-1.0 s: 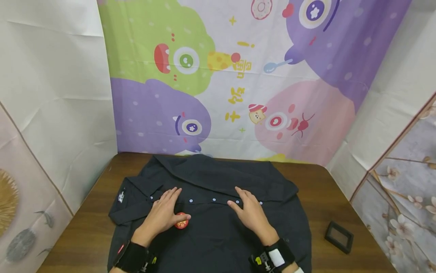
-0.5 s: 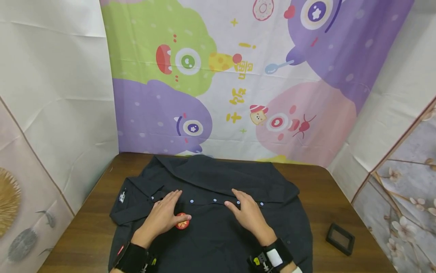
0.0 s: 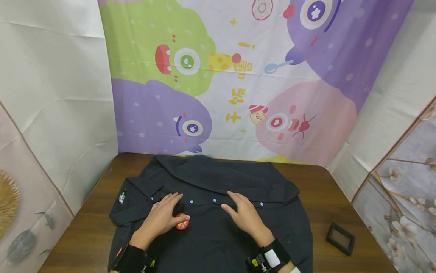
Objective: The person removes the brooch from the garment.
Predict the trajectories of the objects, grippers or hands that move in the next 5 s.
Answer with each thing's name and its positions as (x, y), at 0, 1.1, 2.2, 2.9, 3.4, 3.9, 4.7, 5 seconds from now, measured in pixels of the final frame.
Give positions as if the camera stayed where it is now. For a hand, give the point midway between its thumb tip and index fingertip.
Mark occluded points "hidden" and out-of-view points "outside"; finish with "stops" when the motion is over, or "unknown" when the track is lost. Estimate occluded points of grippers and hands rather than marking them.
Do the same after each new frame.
left hand: (186, 201) (186, 205) (186, 208) (185, 208) (185, 209) stops
right hand: (222, 195) (218, 197) (212, 198) (208, 199) (206, 199) (203, 200) (201, 202) (199, 202)

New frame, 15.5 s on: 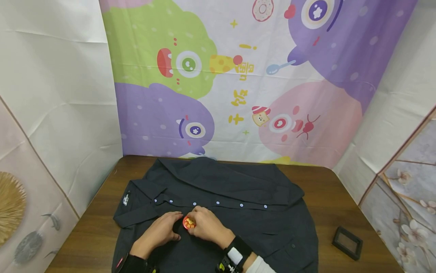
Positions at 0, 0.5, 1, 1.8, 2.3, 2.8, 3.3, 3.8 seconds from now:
round red badge with yellow star: (189, 222) (190, 222) (191, 220) (193, 217) (194, 217) stops
left hand: (181, 224) (183, 223) (184, 221) (186, 218) (187, 218) (188, 217) (189, 216) (190, 214)
right hand: (187, 220) (188, 220) (188, 219) (190, 216) (191, 215) stops

